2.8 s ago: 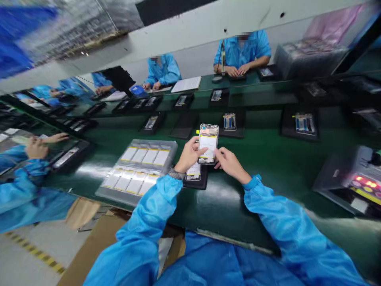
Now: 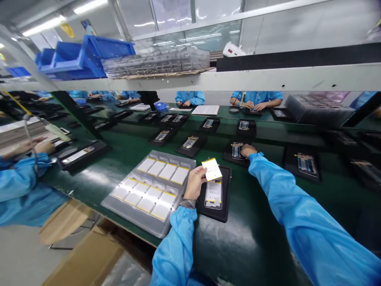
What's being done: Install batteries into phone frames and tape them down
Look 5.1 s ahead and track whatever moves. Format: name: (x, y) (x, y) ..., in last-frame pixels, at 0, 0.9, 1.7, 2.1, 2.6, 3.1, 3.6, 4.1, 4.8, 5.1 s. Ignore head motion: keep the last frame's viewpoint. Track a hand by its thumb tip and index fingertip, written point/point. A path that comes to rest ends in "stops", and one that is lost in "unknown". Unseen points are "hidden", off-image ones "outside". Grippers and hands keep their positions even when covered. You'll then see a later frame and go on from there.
silver phone frame: (238, 151) (262, 187) (263, 195) (259, 202) (261, 206) (261, 206) (262, 208) (262, 210) (263, 206) (262, 202)
white battery with yellow edges: (212, 169) (256, 190) (265, 198) (261, 207) (262, 210) (262, 211) (263, 213) (263, 215) (266, 208) (264, 204)
left hand: (209, 168)/(209, 170) (256, 185)/(250, 182) (266, 196)/(258, 196) (265, 194)/(260, 200) (264, 198)/(261, 205) (265, 199)/(262, 200) (267, 200)/(263, 205) (267, 201)/(264, 206) (272, 205)/(263, 201) (272, 205)/(262, 197)

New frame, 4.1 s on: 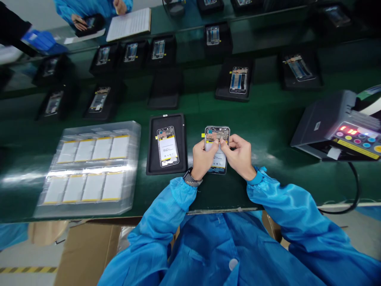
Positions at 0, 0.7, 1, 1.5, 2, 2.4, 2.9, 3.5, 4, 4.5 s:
silver phone frame: (216, 149) (219, 145) (217, 142) (217, 141) (215, 142) (215, 141) (215, 141) (216, 143) (213, 140) (219, 138)
white battery with yellow edges: (216, 155) (219, 147) (217, 144) (217, 143) (216, 143) (215, 143) (216, 143) (217, 145) (213, 142) (219, 140)
small white tape piece: (335, 153) (335, 153) (335, 153) (330, 159) (221, 158) (221, 156) (221, 156) (225, 155) hidden hidden
left hand: (219, 140)/(218, 145) (223, 143)/(218, 139) (222, 144)/(216, 137) (222, 144)/(216, 138) (221, 143)/(214, 138) (221, 142)/(214, 138) (221, 142)/(214, 138) (221, 144)/(216, 136) (217, 142)/(211, 134) (225, 143)/(217, 133)
right hand: (221, 140)/(228, 149) (269, 134)/(265, 140) (348, 158)/(341, 165) (324, 158)/(325, 161) (222, 155)/(225, 158) (221, 154)/(225, 157) (221, 154)/(225, 157) (222, 152)/(228, 148) (213, 151)/(222, 147) (219, 148)/(222, 145)

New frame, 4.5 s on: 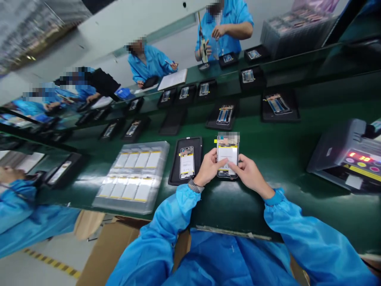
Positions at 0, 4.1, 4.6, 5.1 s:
silver phone frame: (227, 156) (149, 126) stops
silver phone frame: (225, 114) hidden hidden (235, 138)
clear plastic battery tray: (134, 176) (153, 260) (148, 260) (142, 258)
left hand: (231, 161)/(226, 153) (160, 280)/(153, 263) (149, 271)/(146, 261) (147, 188)/(143, 184)

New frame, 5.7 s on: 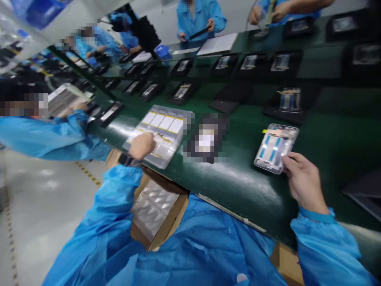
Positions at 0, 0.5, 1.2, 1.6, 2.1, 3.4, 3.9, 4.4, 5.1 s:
silver phone frame: (276, 148) (256, 150) (258, 149) (258, 151) (248, 153) (256, 155) stops
white battery with yellow edges: (156, 147) (246, 152) (252, 155) (254, 157) (244, 164) (247, 161) (251, 162) (254, 161) (257, 163)
small white tape piece: hidden outside outside outside outside outside outside outside (269, 173)
left hand: (152, 145)/(153, 146) (254, 151)/(247, 148) (254, 151)/(246, 144) (258, 153)/(250, 151) (255, 147)/(251, 151) (259, 155)/(256, 150) stops
right hand: (280, 157)/(282, 155) (265, 158)/(262, 156) (266, 157)/(264, 156) (266, 145)/(267, 147) (256, 147)/(256, 152) outside outside outside (270, 172)/(272, 181)

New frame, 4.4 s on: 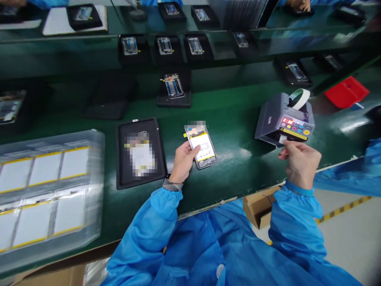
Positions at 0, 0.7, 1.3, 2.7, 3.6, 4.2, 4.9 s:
silver phone frame: (201, 145) (203, 146) (201, 145) (202, 146) (201, 146) (201, 146) (191, 144)
white battery with yellow edges: (202, 147) (204, 147) (202, 146) (202, 148) (201, 147) (201, 149) (192, 146)
small white tape piece: (283, 140) (219, 156) (213, 155) (211, 155) (209, 155) hidden hidden
left hand: (204, 145)/(200, 140) (206, 147)/(202, 140) (204, 145)/(200, 139) (204, 146)/(201, 140) (203, 146)/(200, 139) (202, 147)/(200, 140) (191, 146)/(190, 142)
right hand: (283, 143)/(285, 144) (219, 155)/(223, 160) (215, 154)/(219, 152) (211, 154)/(215, 156) (209, 160)/(214, 151) (201, 155)/(201, 150) (190, 155)/(192, 146)

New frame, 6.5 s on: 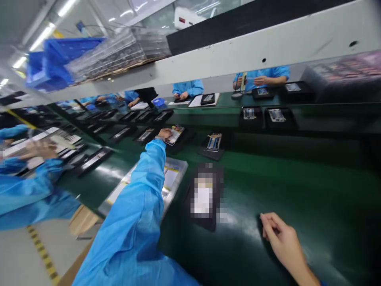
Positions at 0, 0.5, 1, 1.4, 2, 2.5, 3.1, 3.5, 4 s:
silver phone frame: (214, 142) (214, 142) (214, 142) (228, 149) (284, 225) (277, 231) (275, 228) (282, 227) (271, 225)
white battery with yellow edges: hidden hidden hidden hidden hidden (149, 214) (259, 220) (267, 220) (260, 222)
left hand: (178, 130)/(176, 132) (203, 137)/(197, 140) (224, 143)/(213, 140) (231, 149)/(224, 149) (174, 187)/(174, 183) (146, 206)/(142, 203) (265, 222)/(254, 210) (259, 210)/(255, 202) (270, 208)/(262, 204)
right hand: (261, 218)/(263, 228) (261, 216)/(263, 221) (259, 215)/(262, 222) (277, 210)/(271, 208) (288, 214)/(279, 206) (285, 214)/(271, 209) (284, 214)/(269, 212) (281, 218)/(270, 208) (268, 223)/(265, 212)

